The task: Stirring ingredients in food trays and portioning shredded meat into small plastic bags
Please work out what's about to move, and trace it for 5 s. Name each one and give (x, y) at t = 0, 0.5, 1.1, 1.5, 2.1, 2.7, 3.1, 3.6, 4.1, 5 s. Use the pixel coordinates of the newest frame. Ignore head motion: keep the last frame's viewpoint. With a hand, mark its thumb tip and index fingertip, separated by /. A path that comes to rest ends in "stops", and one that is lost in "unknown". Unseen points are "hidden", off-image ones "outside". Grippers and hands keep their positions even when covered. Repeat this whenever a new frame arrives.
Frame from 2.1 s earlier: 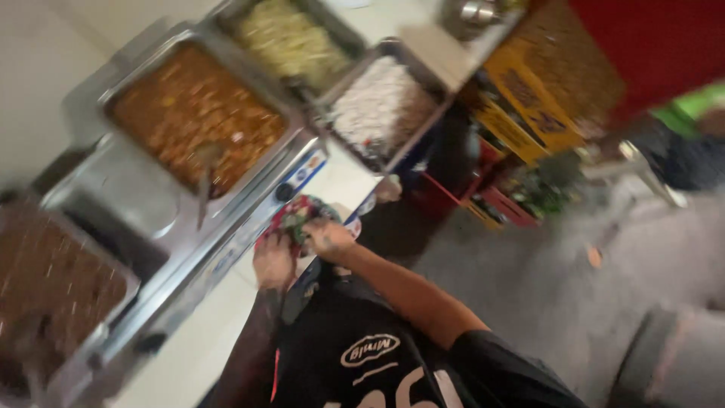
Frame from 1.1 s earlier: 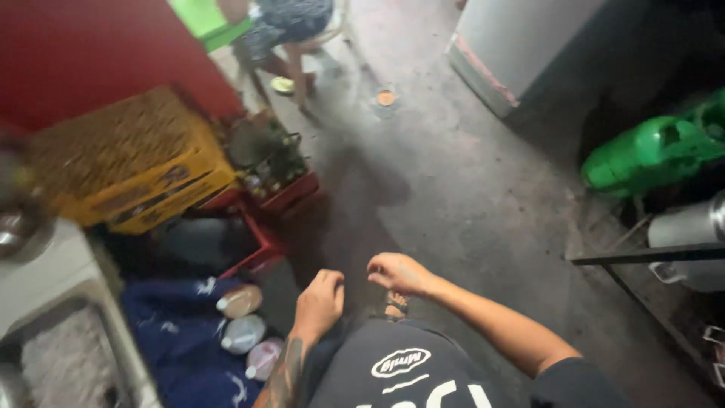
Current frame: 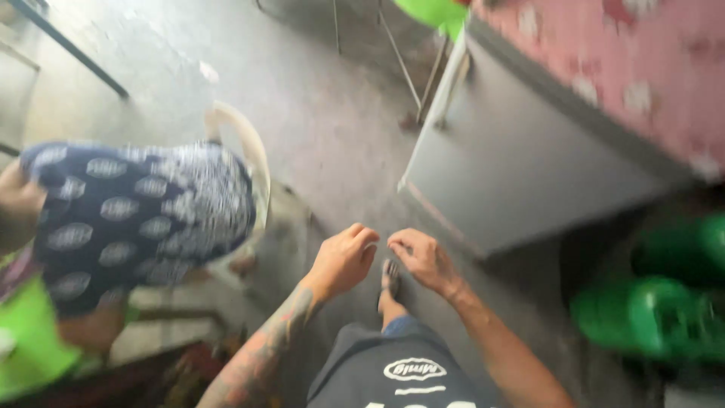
left hand: (372, 251)/(373, 242) (320, 75)/(319, 65) outside outside outside outside outside outside outside outside
right hand: (392, 246)/(389, 248) (316, 56)/(317, 65) outside outside outside outside outside outside outside outside

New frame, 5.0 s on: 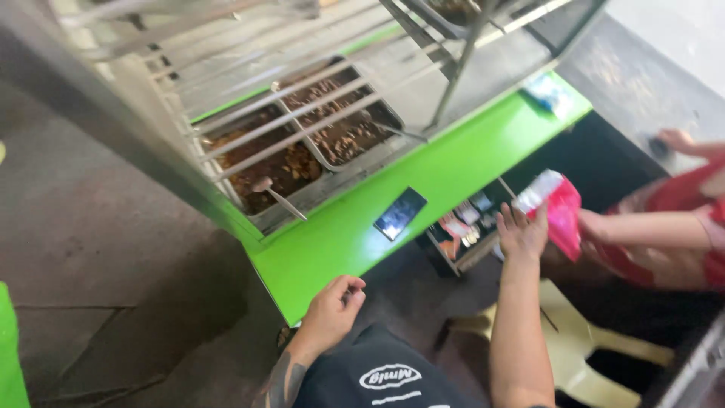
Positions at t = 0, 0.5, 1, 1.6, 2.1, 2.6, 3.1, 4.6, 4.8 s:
red pack of plastic bags: (554, 210) (501, 232) (187, 269) outside outside outside outside outside outside
left hand: (361, 294)/(364, 288) (347, 287)/(347, 281) (152, 300)/(148, 271) outside outside outside outside outside outside
right hand: (548, 202)/(523, 203) (479, 230)/(465, 221) (201, 317)/(183, 289) outside outside outside outside outside outside

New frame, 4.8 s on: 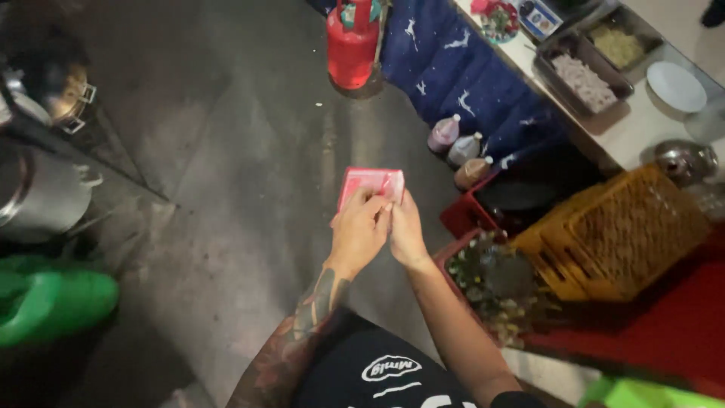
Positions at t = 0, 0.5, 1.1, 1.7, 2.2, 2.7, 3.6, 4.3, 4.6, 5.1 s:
multicolored cloth rag: (496, 19) (496, 19) (496, 19) (497, 17) (481, 12) outside outside outside outside outside
red pack of plastic bags: (372, 187) (408, 13) outside (531, 22) outside outside outside (517, 45) (499, 46) (514, 23)
left hand: (388, 207)/(387, 207) (422, 3)/(423, 4) outside (506, 13)/(513, 3) outside outside outside (496, 8)/(506, 6) outside outside/(532, 2)
right hand: (385, 202)/(383, 188) (416, 24)/(420, 27) (509, 8)/(511, 6) (543, 17)/(551, 18) outside outside outside (526, 38)/(533, 45) (507, 43)/(508, 45) (517, 37)/(518, 40)

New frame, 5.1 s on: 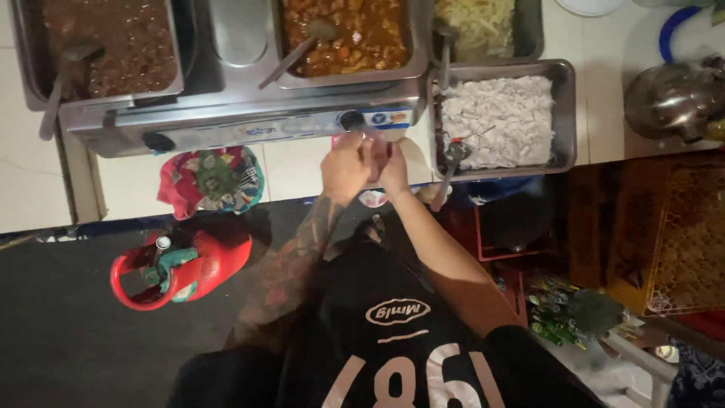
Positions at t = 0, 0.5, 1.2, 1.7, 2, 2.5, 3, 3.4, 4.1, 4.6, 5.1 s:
red pack of plastic bags: (360, 156) (377, 159) stops
small clear plastic bag: (368, 145) (370, 127) (499, 110) (529, 75) (543, 56) (547, 72) (585, 83) (567, 85) (570, 121) (558, 101) (557, 109)
left hand: (368, 142)/(365, 143) (346, 114)/(355, 108) (501, 130)/(495, 122) (474, 82)/(475, 82) (467, 47)/(469, 60) (483, 69)/(476, 82) (531, 89)/(526, 92) (574, 83)/(560, 95) (549, 90)/(542, 120) (545, 113)/(553, 109) (535, 107)/(540, 100)
right hand: (375, 151)/(377, 147) (408, 138)/(410, 121) (509, 108)/(505, 109) (594, 60)/(592, 64) (631, 64)/(620, 75) (627, 73)/(620, 79) (635, 78)/(639, 70) (565, 98)/(569, 89) (591, 112)/(591, 117) (557, 96)/(571, 87) (581, 95)/(578, 94)

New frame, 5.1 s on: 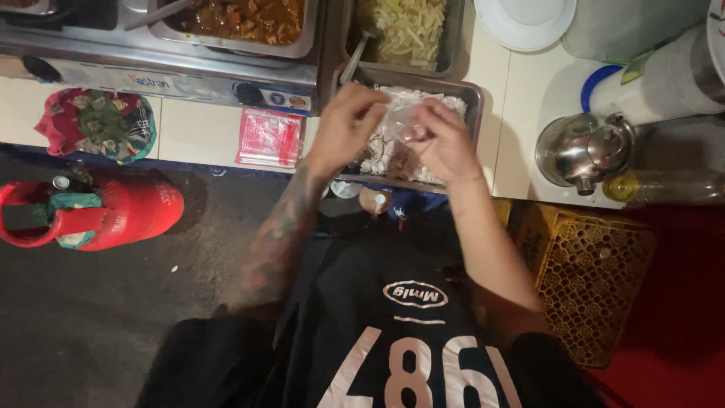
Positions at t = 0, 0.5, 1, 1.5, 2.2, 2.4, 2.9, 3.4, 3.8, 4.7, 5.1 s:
small clear plastic bag: (402, 114) (445, 94) (441, 127) (436, 129) (415, 121) (419, 120) (421, 121) (432, 122) (447, 125) (428, 123) (421, 114)
metal serving spoon: hidden (335, 155) (352, 135) (359, 130) (378, 128) (400, 134) (377, 117) (379, 126) (357, 114) (384, 110) (403, 126)
left hand: (385, 109)/(390, 102) (330, 180)/(333, 176) (351, 148)/(345, 152) (355, 131)/(357, 130) (361, 136)/(369, 127) (394, 163)/(400, 150) (360, 155)/(367, 134) (347, 146)/(358, 131) (350, 120)/(353, 113) (350, 115)/(361, 111) (396, 158)/(404, 142)
right hand: (420, 104)/(418, 103) (475, 90)/(469, 88) (469, 122)/(455, 113) (463, 123)/(448, 114) (436, 110)/(427, 105) (432, 117)/(423, 105) (446, 114)/(437, 100) (449, 119)/(442, 103) (467, 125)/(463, 111) (443, 114)/(443, 110) (438, 109)/(436, 100)

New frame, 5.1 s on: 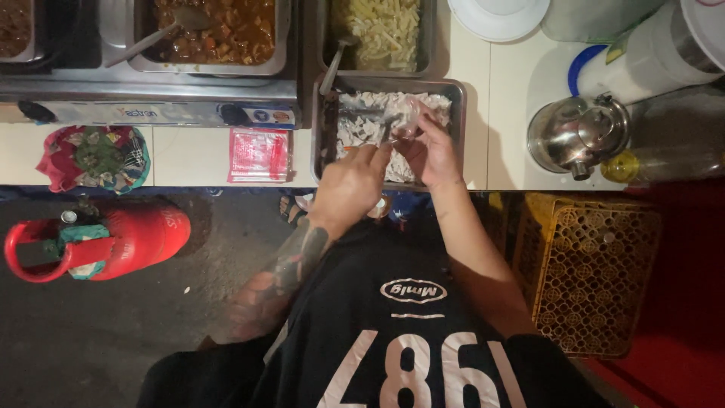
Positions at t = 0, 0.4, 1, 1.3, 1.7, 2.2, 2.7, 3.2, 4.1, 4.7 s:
small clear plastic bag: (404, 119) (407, 116) (402, 125) (399, 129) (403, 126) (418, 130) (412, 133) (399, 130) (427, 130) (416, 128)
metal serving spoon: (383, 134) (366, 119) (336, 122) (347, 123) (340, 132) (337, 159) (339, 150) (377, 144) (344, 145) (345, 130)
left hand: (381, 165)/(389, 148) (352, 164)/(357, 145) (322, 134)/(326, 126) (317, 132)/(327, 125) (327, 151)/(331, 138) (330, 167)/(334, 165) (309, 156)/(316, 151) (371, 174)/(376, 155) (335, 154)/(337, 150) (320, 134)/(327, 131)
right hand: (421, 112)/(418, 103) (423, 115)/(417, 98) (415, 120)/(409, 104) (414, 120)/(408, 107) (423, 122)/(416, 107) (439, 123)/(434, 106) (433, 127)/(428, 109) (406, 127)/(401, 108) (449, 123)/(444, 104) (429, 121)/(426, 104)

